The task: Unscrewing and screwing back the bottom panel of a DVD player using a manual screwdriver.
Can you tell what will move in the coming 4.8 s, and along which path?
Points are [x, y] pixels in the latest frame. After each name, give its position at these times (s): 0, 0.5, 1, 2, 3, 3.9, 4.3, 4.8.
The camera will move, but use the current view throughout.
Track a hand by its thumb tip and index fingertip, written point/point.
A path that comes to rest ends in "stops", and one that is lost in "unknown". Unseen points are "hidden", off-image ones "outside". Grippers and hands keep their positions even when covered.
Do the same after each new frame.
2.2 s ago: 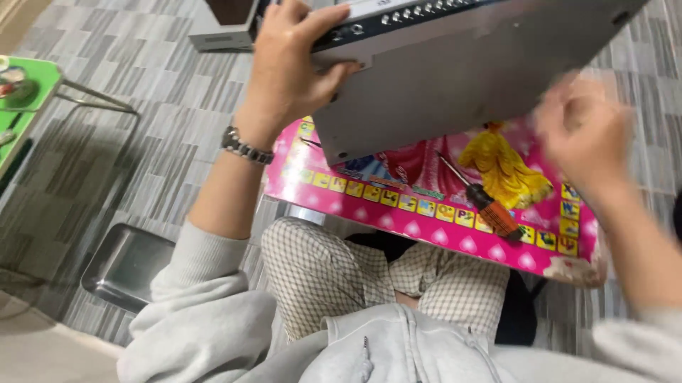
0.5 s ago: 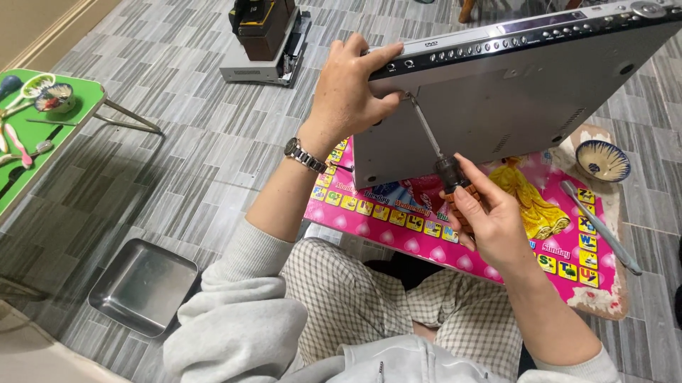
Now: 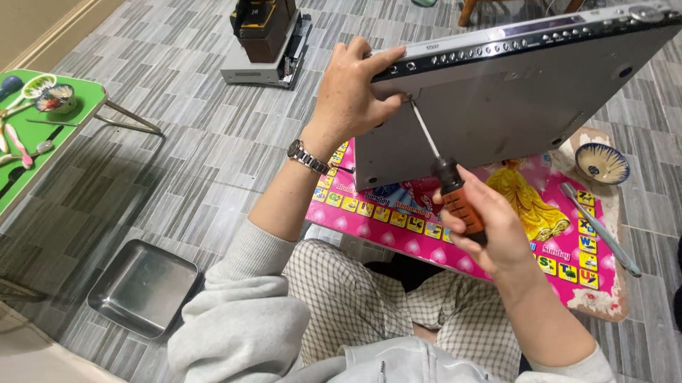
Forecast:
silver DVD player: [501, 101] [496, 105] [486, 110] [486, 109] [484, 104] [479, 108] [486, 112] [481, 116]
orange and black screwdriver: [448, 173] [450, 174] [454, 175] [446, 181] [445, 179] [450, 175] [447, 185] [437, 186]
left hand: [394, 94]/[401, 49] [397, 93]/[405, 49] [397, 92]/[407, 45] [393, 108]/[400, 58] [393, 94]/[401, 49] [395, 91]/[401, 51] [408, 104]/[416, 56] [401, 105]/[412, 58]
right hand: [469, 186]/[446, 162] [444, 198]/[455, 155] [492, 189]/[454, 194] [448, 206]/[460, 186] [498, 196]/[456, 184] [477, 188]/[466, 172] [474, 196]/[431, 179] [437, 209]/[450, 166]

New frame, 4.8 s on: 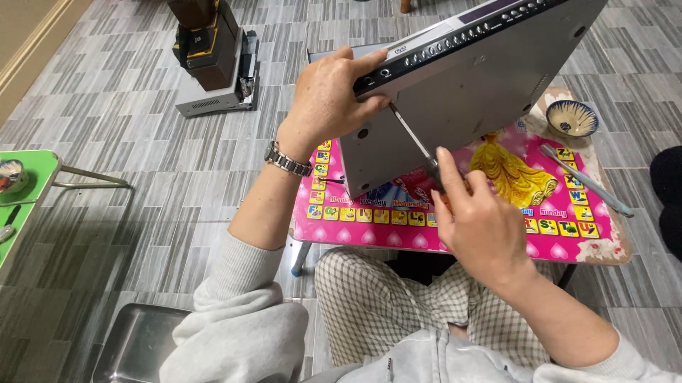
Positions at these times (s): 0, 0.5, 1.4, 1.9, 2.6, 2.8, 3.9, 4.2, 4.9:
silver DVD player: [460, 94] [473, 80] [464, 94] stops
orange and black screwdriver: [437, 171] [454, 165] [440, 177] [448, 168] [449, 167] [442, 173] [445, 171] [447, 170] [440, 175]
left hand: [380, 101]/[381, 53] [383, 106]/[385, 50] [378, 87]/[378, 48] stops
right hand: [442, 193]/[445, 149] [484, 185]/[469, 155] [467, 178]/[434, 185] [485, 212]/[465, 158] [475, 209]/[474, 176] [478, 195]/[454, 181] [474, 177]/[452, 193] [472, 189]/[456, 170] [456, 185]/[436, 190]

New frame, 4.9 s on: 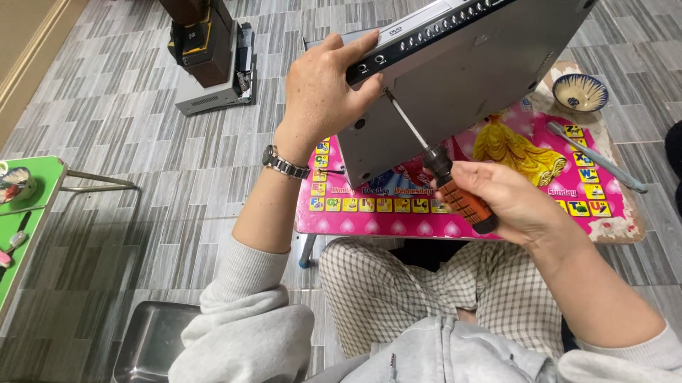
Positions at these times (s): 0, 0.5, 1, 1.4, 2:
orange and black screwdriver: [439, 164] [445, 160] [461, 149] [442, 165] [449, 160]
right hand: [456, 173]/[436, 180] [488, 194]/[458, 157] [519, 169]/[489, 153] [450, 219]/[466, 179] [527, 163]/[473, 151]

